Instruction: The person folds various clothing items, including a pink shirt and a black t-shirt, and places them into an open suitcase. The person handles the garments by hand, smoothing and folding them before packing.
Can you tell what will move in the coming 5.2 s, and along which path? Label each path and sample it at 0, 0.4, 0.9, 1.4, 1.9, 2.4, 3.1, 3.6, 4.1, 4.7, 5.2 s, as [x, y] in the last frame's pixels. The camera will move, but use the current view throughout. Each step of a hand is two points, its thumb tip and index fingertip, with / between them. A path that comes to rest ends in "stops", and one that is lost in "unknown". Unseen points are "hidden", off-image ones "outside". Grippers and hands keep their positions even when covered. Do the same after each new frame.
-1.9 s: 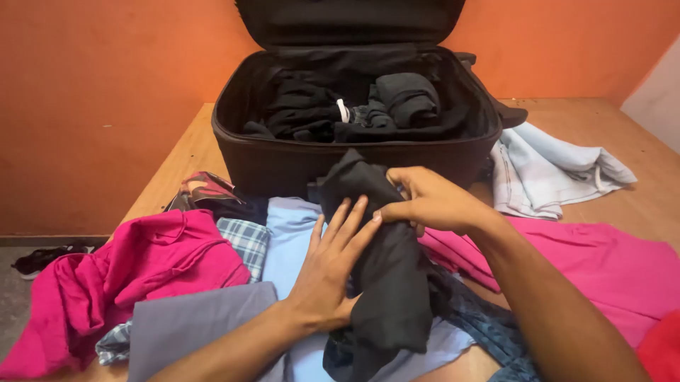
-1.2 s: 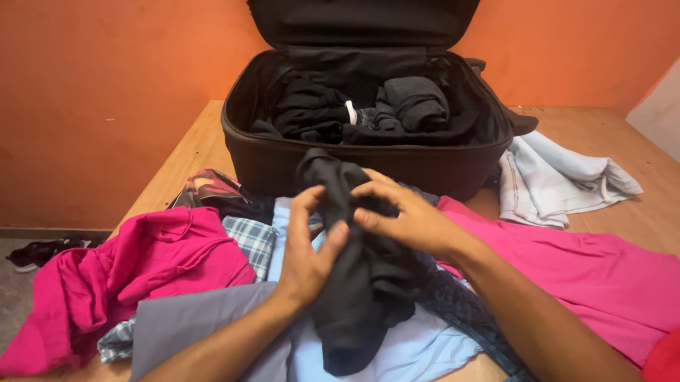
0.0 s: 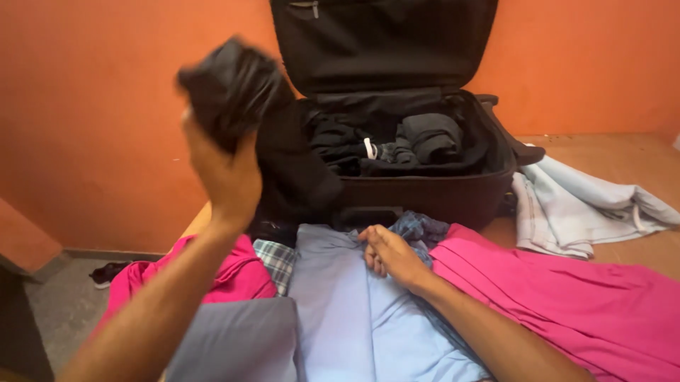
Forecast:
black t-shirt: [260, 127] [282, 127] [265, 134] [281, 138] [289, 141] [286, 155] stops
pink trousers: [563, 302] [563, 302] [563, 302] [563, 302] [563, 302] [563, 302] [563, 302] [563, 302] [527, 291] [437, 245] [425, 298]
left hand: [249, 123]/[207, 95] [313, 146]/[328, 123] [325, 140]/[315, 136] [316, 185]/[302, 149] [317, 180]/[301, 155] [362, 191]/[348, 191] [393, 272]/[380, 276] [388, 272]/[376, 276] [384, 269]/[374, 274] [379, 272]/[375, 268] [367, 276]/[378, 272]
right hand: [372, 228]/[359, 242] [355, 249]/[351, 244] [353, 253]/[350, 251] [350, 258]/[349, 254] [354, 260]/[353, 255] [363, 247]/[365, 265] [434, 238]/[446, 247] [496, 230]/[514, 229] [457, 258]/[467, 249] [430, 212]/[421, 191] [398, 258]/[404, 239]

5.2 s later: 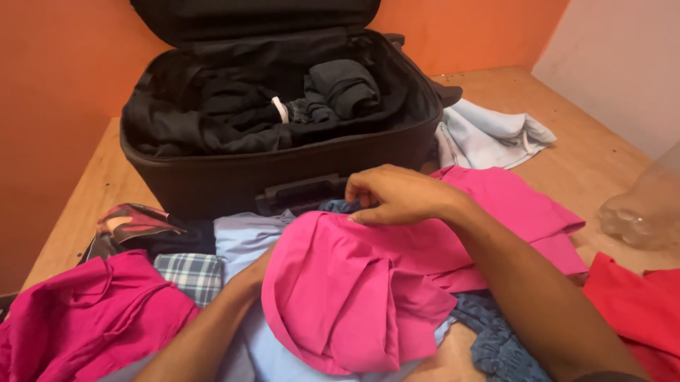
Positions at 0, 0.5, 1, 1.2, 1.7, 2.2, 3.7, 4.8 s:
pink trousers: [409, 265] [396, 279] [373, 235] [372, 237] [394, 222] [422, 192] [431, 188] [413, 188]
left hand: [322, 249]/[331, 240] [320, 303]/[343, 293] [252, 276]/[286, 264] [273, 327]/[286, 318] [300, 334]/[343, 309] [310, 296]/[339, 278] [292, 272]/[320, 247] [196, 237]/[283, 211]
right hand: [356, 223]/[356, 200] [387, 276]/[362, 245] [438, 188]/[437, 179] [453, 174]/[453, 164] [460, 146]/[487, 145] [573, 69]/[551, 69] [338, 191]/[321, 177] [287, 300]/[276, 279]

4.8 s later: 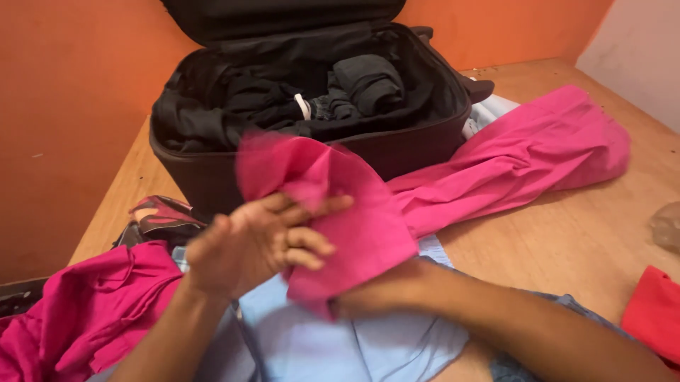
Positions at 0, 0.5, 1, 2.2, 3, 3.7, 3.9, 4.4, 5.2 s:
pink trousers: [436, 191] [450, 196] [453, 195] [458, 196] [470, 195] [455, 200] [451, 202] [454, 204] [478, 193]
left hand: [218, 230]/[303, 208] [361, 293]/[374, 237] [347, 287]/[378, 233] [329, 239]/[306, 204] [325, 236]/[306, 211] [335, 238]/[330, 224] [300, 209]/[289, 217] [322, 243]/[301, 251] [304, 215]/[313, 209]
right hand: [304, 296]/[294, 274] [320, 347]/[311, 336] [335, 354]/[335, 334] [387, 237]/[393, 224] [395, 291]/[371, 232] [382, 300]/[357, 277] [388, 297]/[365, 276] [375, 323]/[345, 284] [403, 237]/[393, 227]

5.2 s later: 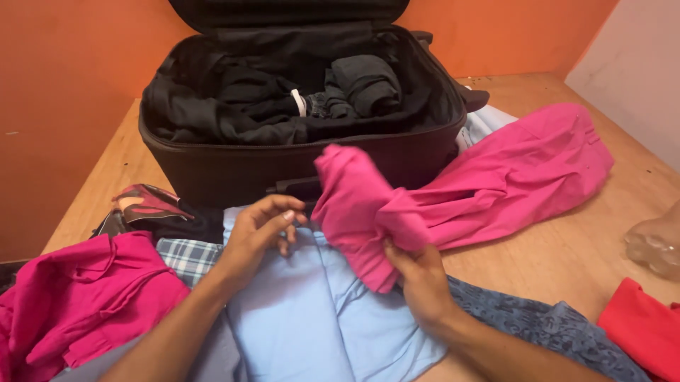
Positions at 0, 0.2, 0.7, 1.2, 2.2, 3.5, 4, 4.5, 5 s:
pink trousers: [462, 199] [454, 200] [452, 206] [458, 205] [430, 222] [436, 231] [420, 229] [409, 231] [393, 221]
left hand: [289, 216]/[299, 209] [309, 238]/[307, 214] [344, 264]/[333, 211] [338, 242]/[307, 207] [308, 251]/[297, 198] [355, 339]/[378, 252] [331, 276]/[353, 257] [314, 247]/[312, 228] [324, 261]/[320, 241]
right hand: [388, 240]/[379, 230] [385, 246]/[359, 229] [386, 252]/[395, 219] [419, 220]/[413, 190] [353, 326]/[355, 243] [364, 322]/[357, 305] [423, 217]/[418, 236] [360, 319]/[342, 295] [430, 211]/[386, 197]

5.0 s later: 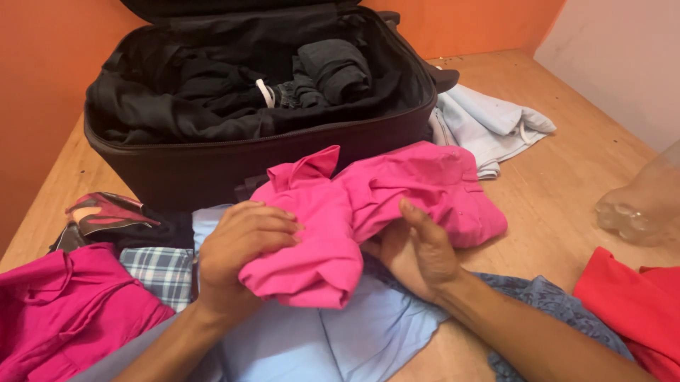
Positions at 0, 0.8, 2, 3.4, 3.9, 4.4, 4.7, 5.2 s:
pink trousers: [367, 212] [387, 215] [249, 244] [286, 231] [331, 177] [315, 213] [316, 215] [319, 227]
left hand: [297, 261]/[291, 240] [299, 307]/[318, 279] [218, 219]/[255, 211] [273, 225]/[268, 208] [265, 215]/[243, 202] [237, 188]/[190, 177] [244, 196]/[236, 194] [249, 201]/[272, 206]
right hand: [403, 199]/[360, 188] [433, 181]/[433, 165] [355, 358]/[327, 225] [367, 258]/[371, 219] [406, 190]/[400, 175] [378, 204]/[374, 191] [375, 210]/[389, 172] [378, 217]/[389, 163]

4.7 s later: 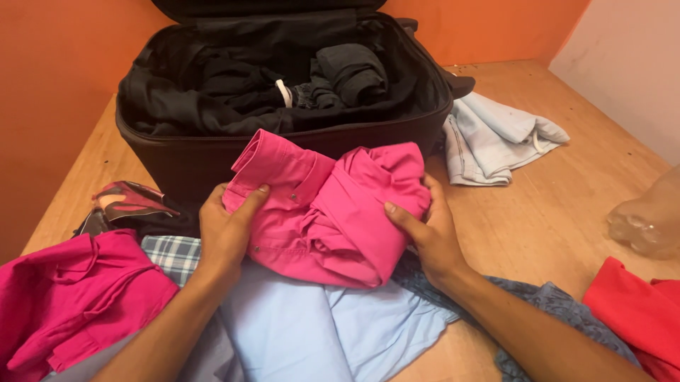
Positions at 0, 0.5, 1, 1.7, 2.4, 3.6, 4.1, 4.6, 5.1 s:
pink trousers: [331, 210] [334, 222] [335, 242] [339, 261] [370, 233] [326, 258] [332, 261] [338, 265] [348, 261]
left hand: [263, 189]/[255, 187] [268, 194]/[289, 200] [284, 211]/[299, 196] [358, 277]/[338, 206] [325, 234]/[310, 194] [308, 237]/[325, 221] [313, 258]/[330, 249] [313, 223]/[357, 238] [356, 293]/[339, 215]
right hand: [391, 207]/[404, 172] [392, 215]/[404, 162] [376, 237]/[375, 178] [358, 287]/[344, 207] [396, 220]/[383, 193] [338, 315]/[324, 267] [343, 296]/[326, 257] [352, 288]/[346, 263] [354, 294]/[372, 249]

